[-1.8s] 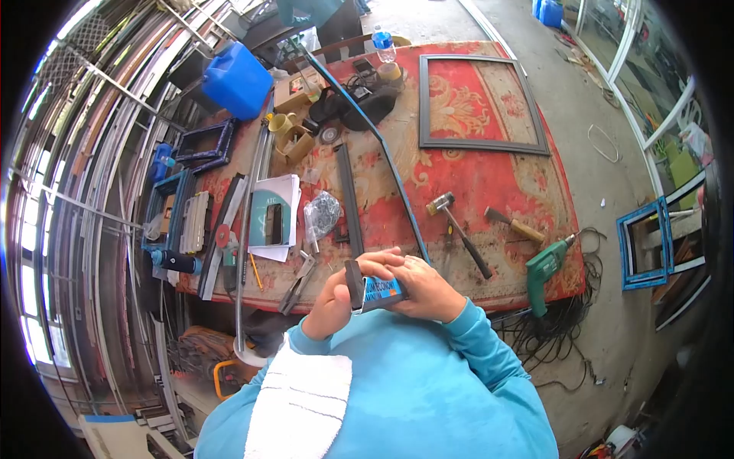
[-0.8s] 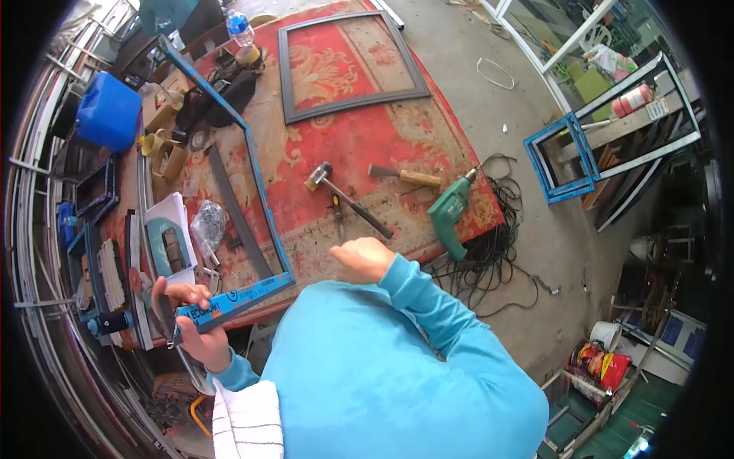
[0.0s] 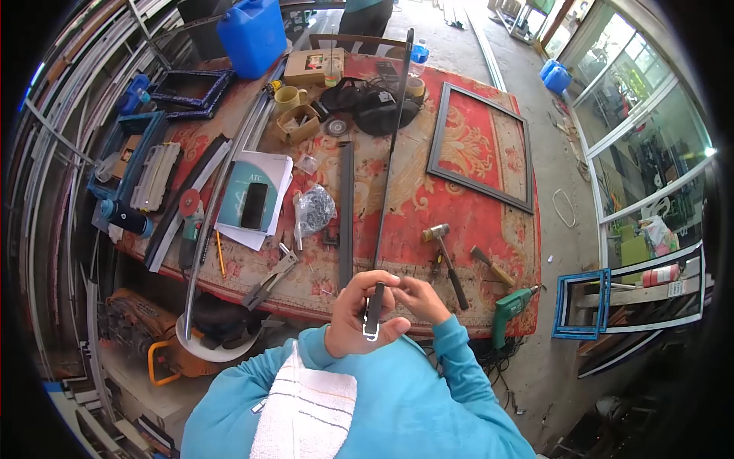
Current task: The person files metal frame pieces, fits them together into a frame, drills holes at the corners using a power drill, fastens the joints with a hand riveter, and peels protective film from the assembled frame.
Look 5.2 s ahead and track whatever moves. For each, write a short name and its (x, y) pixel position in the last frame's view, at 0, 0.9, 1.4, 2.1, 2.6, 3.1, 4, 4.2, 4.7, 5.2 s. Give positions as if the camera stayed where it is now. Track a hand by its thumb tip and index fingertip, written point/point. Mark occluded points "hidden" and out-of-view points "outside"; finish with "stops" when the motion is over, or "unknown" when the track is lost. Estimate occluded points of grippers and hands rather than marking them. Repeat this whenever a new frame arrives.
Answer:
three-sided dark metal frame: (384, 207) (385, 214) (392, 200) (351, 240) (360, 235) (390, 201) (403, 170) stops
small black corner connector: hidden hidden hidden (420, 325) (519, 292) (479, 330) (441, 358) (442, 360) (431, 344) (419, 327)
left hand: (406, 325)/(392, 277) (343, 323)/(327, 277) (374, 333)/(359, 304) (435, 347)/(433, 318) (427, 336)/(423, 314) (451, 306)/(445, 284) (482, 273)/(493, 258) (460, 284)/(473, 274) (465, 458)/(539, 456) (400, 314)/(433, 257)
right hand: (392, 292)/(394, 286) (331, 265)/(331, 264) (337, 260)/(328, 254) (455, 344)/(432, 352) (519, 324)/(506, 327) (436, 321)/(429, 313) (429, 360)/(425, 354) (430, 360)/(426, 355) (437, 339)/(433, 335) (410, 329)/(408, 325)

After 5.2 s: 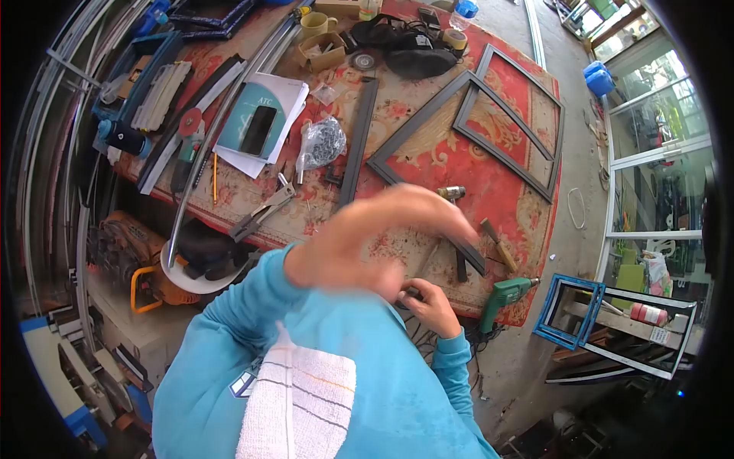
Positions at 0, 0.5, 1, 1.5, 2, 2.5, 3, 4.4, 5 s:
straight dark metal frame piece: (359, 140) (357, 151) (394, 170) (398, 188) (428, 246) (453, 192) (471, 220) (349, 208) (331, 239)
small black corner connector: (412, 294) (460, 311) (420, 318) (412, 328) (451, 352) (428, 271) (437, 268) hidden hidden
left hand: (402, 298)/(459, 226) (351, 221)/(345, 203) (406, 179)/(422, 197) (409, 195)/(426, 216) (401, 252)/(450, 284) (367, 230)/(410, 314) (449, 230)/(470, 195) (401, 267)/(409, 226) (312, 327)/(367, 270)
right hand: (402, 294)/(401, 289) (438, 300)/(438, 292) (410, 299)/(409, 292) (405, 305)/(401, 298) (433, 310)/(446, 286) (408, 247)/(415, 223) (426, 240)/(426, 215) (438, 259)/(449, 253) (429, 272)/(429, 261)

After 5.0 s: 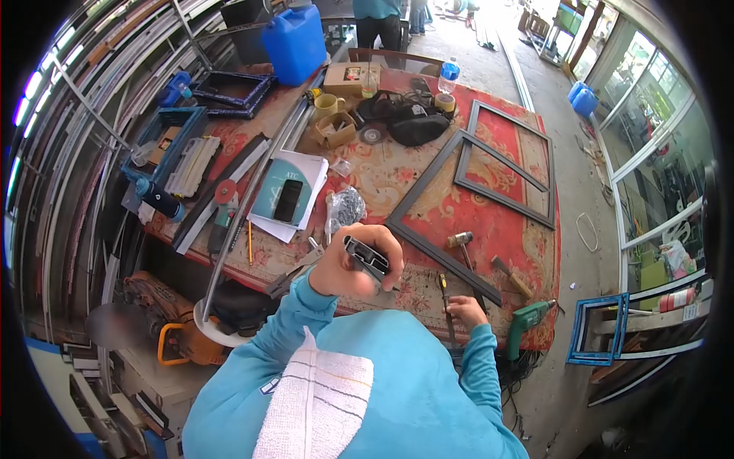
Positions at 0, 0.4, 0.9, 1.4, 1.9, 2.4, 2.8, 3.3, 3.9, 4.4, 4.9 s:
straight dark metal frame piece: (367, 259) (408, 263) (440, 270) (434, 266) (425, 270) (420, 270) (419, 273) (419, 270) (423, 274) (421, 279) (422, 287)
file with black and yellow handle: (446, 303) (490, 281) (653, 243) (577, 121) (531, 112) (545, 126) (476, 147) (518, 147) (519, 170) (473, 203) (472, 224)
left hand: (365, 288)/(395, 266) (368, 213)/(430, 253) (408, 201)/(474, 248) (408, 196)/(472, 244) (399, 188)/(468, 242) (398, 199)/(463, 242) (396, 217)/(460, 249) (392, 212)/(457, 248) (392, 221)/(458, 248) (367, 223)/(453, 235) (343, 226)/(439, 217)
right hand: (449, 308)/(449, 300) (490, 275)/(491, 266) (702, 239)/(666, 231) (641, 39)/(589, 91) outside/(521, 84) (567, 4)/(531, 102) (456, 87)/(446, 128) (530, 64)/(494, 112) (495, 148)/(472, 168) (439, 231)/(435, 198) (439, 255)/(429, 216)

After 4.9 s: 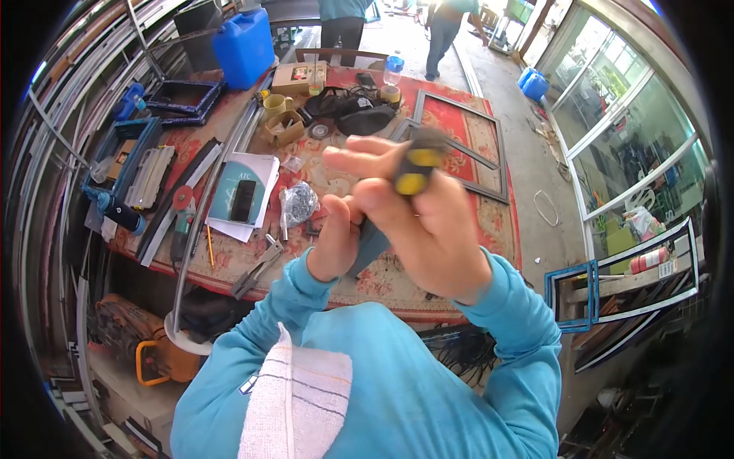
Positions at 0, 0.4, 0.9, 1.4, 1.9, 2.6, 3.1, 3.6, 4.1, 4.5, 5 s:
straight dark metal frame piece: (369, 247) (335, 258) (330, 286) (363, 262) (394, 231) (366, 214) (372, 210) (378, 224) (395, 229) (405, 240) (352, 260)
file with black and yellow handle: (407, 178) (470, 144) (340, 219) (330, 168) stops
small black corner connector: (431, 289) (431, 289) (431, 289) (431, 289) (431, 289) (420, 271) (436, 208) (426, 208) (427, 215) (441, 228) (389, 244)
left hand: (287, 191)/(379, 181) (357, 292)/(357, 263) (333, 315)/(337, 284) (363, 288)/(361, 265) (372, 232)/(377, 222) (355, 215)/(373, 208) (393, 221)/(395, 190) (404, 233)/(409, 207) (427, 231)/(429, 201) (433, 238)/(432, 218) (381, 245)/(378, 243)
right hand: (368, 191)/(359, 165) (505, 98)/(478, 116) (335, 186)/(336, 187) (370, 243)/(366, 244) (454, 241)/(456, 241) (417, 276)/(422, 264) (450, 214)/(446, 186) (436, 211)/(434, 190) (431, 220)/(429, 201) (444, 243)/(445, 221) (389, 280)/(387, 257)

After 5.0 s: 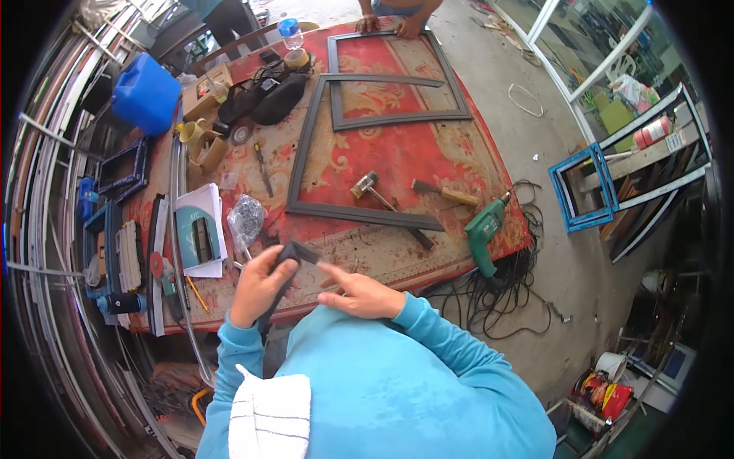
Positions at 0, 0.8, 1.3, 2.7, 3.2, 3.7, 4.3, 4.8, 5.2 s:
three-sided dark metal frame: (304, 140) (304, 140) (305, 143) (320, 200) (311, 221) (344, 221) stops
straight dark metal frame piece: (273, 289) (382, 161) (481, 225) (433, 179) (551, 244) (574, 248) (583, 232) (576, 235) (583, 232)
small black corner connector: (306, 254) (356, 74) (480, 128) (350, 39) hidden hidden hidden hidden hidden
left hand: (294, 262)/(297, 255) (344, 135)/(359, 140) (408, 231)/(415, 209) (406, 300)/(403, 253) (432, 316)/(447, 279) (271, 117)/(249, 98) (245, 146)/(235, 140) (255, 139)/(244, 134) (257, 152)/(251, 143)
right hand: (323, 291)/(321, 259) (398, 243)/(400, 233) (483, 268)/(467, 270) (435, 260)/(442, 245) (455, 303)/(480, 267) (491, 302)/(516, 274) (543, 235)/(539, 218) (539, 241)/(535, 224) (543, 242)/(545, 225)

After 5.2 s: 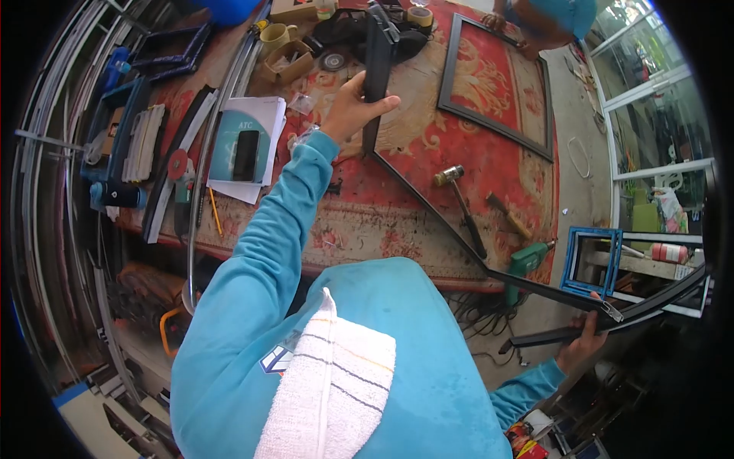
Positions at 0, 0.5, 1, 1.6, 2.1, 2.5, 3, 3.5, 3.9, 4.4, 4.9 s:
three-sided dark metal frame: (427, 207) (417, 214) (409, 226) (404, 227) (397, 230) (392, 228) (395, 224) (420, 224) (451, 232) (455, 235) (535, 313)
straight dark metal frame piece: (619, 318) (683, 145) (658, 150) hidden (535, 72) (472, 63) (465, 62) (475, 89) (562, 192) (576, 205) (589, 249)
small black corner connector: hidden hidden hidden hidden outside (358, 10) (356, 9) hidden hidden hidden hidden
left hand: (397, 101)/(387, 85) (387, 39)/(393, 24) (391, 44)/(395, 27) (388, 38)/(384, 19) (330, 13)/(387, 29) (321, 13)/(386, 35) (334, 15)/(391, 28) (385, 18)/(383, 3) outside outside (625, 291)/(660, 251)
right hand: (594, 311)/(598, 298) (657, 294)/(693, 261) (647, 198)/(676, 128) (690, 154)/(699, 155) (602, 170)/(600, 91) (557, 161)/(542, 80) (546, 159)/(533, 75) (532, 170)/(515, 85) (591, 258)/(580, 242) (609, 305)/(607, 268) (601, 325)/(603, 293)

